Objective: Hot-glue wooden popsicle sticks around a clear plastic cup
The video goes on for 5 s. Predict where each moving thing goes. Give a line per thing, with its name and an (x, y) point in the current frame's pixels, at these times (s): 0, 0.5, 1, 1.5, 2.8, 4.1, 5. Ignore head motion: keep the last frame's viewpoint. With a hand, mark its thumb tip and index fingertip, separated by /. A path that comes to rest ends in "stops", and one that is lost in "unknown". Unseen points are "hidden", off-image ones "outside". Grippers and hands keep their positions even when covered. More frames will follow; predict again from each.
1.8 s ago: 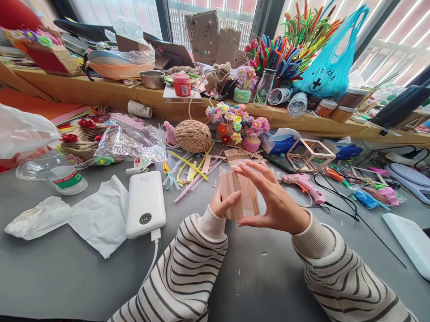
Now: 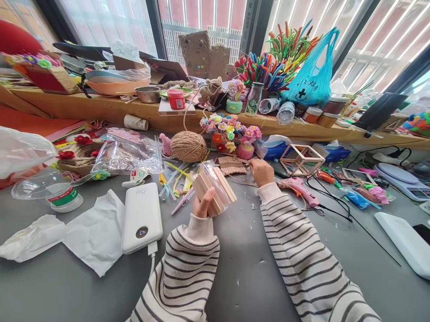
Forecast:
clear plastic cup covered with popsicle sticks: (214, 187) (225, 194) (224, 195) (227, 196) (228, 196) (227, 197) (205, 186)
wooden popsicle stick: (247, 164) (240, 196) hidden hidden hidden hidden hidden
left hand: (213, 187)/(212, 178) (227, 195)/(231, 182) (224, 192)/(230, 179) (219, 191)/(232, 183) (226, 194)/(233, 182) unknown
right hand: (251, 164)/(249, 165) (233, 182)/(232, 172) (227, 190)/(221, 179) (237, 220)/(222, 182) (233, 226)/(222, 176) (231, 226)/(226, 166) (261, 182)/(262, 181)

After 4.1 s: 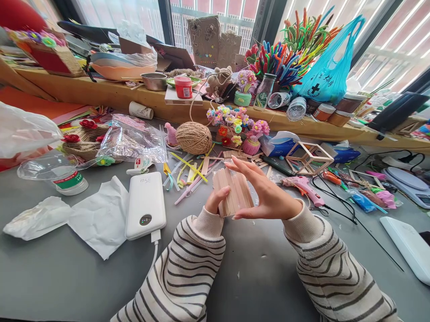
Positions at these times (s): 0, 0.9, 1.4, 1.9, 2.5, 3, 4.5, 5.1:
clear plastic cup covered with popsicle sticks: (232, 191) (209, 178) (193, 172) (204, 176) (218, 180) (222, 183) stops
right hand: (235, 220)/(233, 158) (264, 178)/(265, 177) (266, 174)/(264, 175) (268, 170)/(264, 170) (226, 179)/(226, 163) (231, 211)/(224, 155) (266, 162)/(263, 162) (256, 159)/(255, 161)

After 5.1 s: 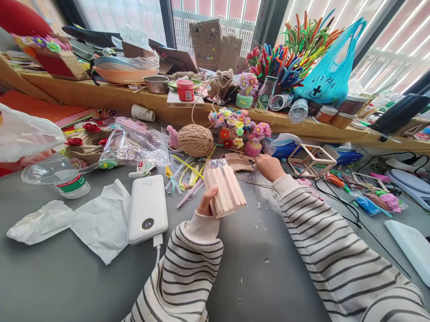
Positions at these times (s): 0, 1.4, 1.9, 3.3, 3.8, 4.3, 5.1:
clear plastic cup covered with popsicle sticks: (225, 188) (227, 190) (229, 190) (234, 196) (228, 192) (231, 194) (234, 194)
left hand: (215, 184)/(226, 177) (219, 185)/(231, 176) (220, 186)/(231, 175) (227, 189)/(239, 184) (219, 184)/(234, 182) (225, 186)/(237, 181) (224, 187)/(236, 179)
right hand: (258, 162)/(257, 164) (235, 213)/(229, 162) (233, 220)/(224, 165) (242, 225)/(226, 168) (246, 238)/(227, 169) (243, 235)/(227, 168) (240, 224)/(229, 165)

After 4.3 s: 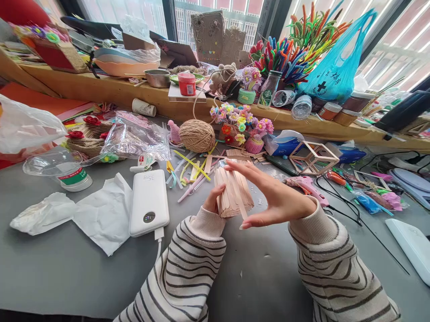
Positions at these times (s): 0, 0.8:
right hand: (244, 229)/(229, 162) (241, 219)/(231, 160)

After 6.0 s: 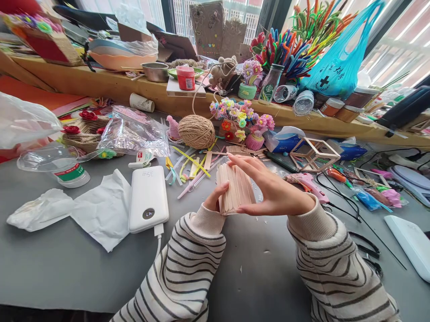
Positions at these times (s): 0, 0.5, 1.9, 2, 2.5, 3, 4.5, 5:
clear plastic cup covered with popsicle sticks: (236, 186) (235, 186) (229, 159) (224, 160) (230, 164) (230, 165) (231, 165) (224, 162)
wooden popsicle stick: hidden hidden (248, 185) (258, 178) (246, 169) (242, 164) hidden hidden
right hand: (238, 214)/(228, 155) (241, 214)/(231, 156) (247, 170)/(249, 166) (255, 163)/(256, 161) (242, 155)/(242, 159) (241, 156)/(246, 157) (234, 166)/(240, 148) (235, 172)/(238, 151)

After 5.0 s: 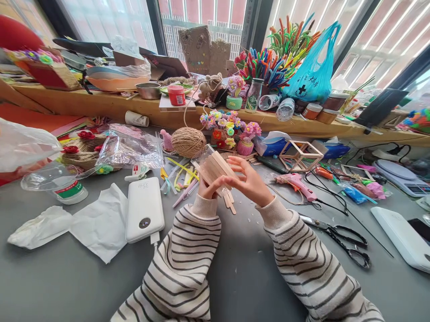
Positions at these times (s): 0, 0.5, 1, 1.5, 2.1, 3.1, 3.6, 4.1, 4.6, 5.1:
clear plastic cup covered with popsicle sticks: (214, 169) (216, 170) (212, 171) (219, 174) (230, 184) (244, 204) (244, 202) (242, 201) stops
left hand: (224, 176)/(217, 162) (220, 173)/(218, 161) (215, 171)/(211, 161) (212, 169)/(201, 161) (223, 181)/(214, 165) (232, 206)/(246, 193) (233, 205)/(245, 193) (230, 201)/(240, 192) (222, 188)/(227, 179) (216, 186)/(220, 179)
right hand: (225, 177)/(227, 158) (223, 187)/(222, 164) (219, 187)/(222, 165) (227, 185)/(225, 164) (243, 192)/(237, 170) (254, 202)/(247, 190) (307, 177)/(305, 180) (297, 185)/(299, 185) (288, 187)/(295, 184) (284, 188)/(291, 193)

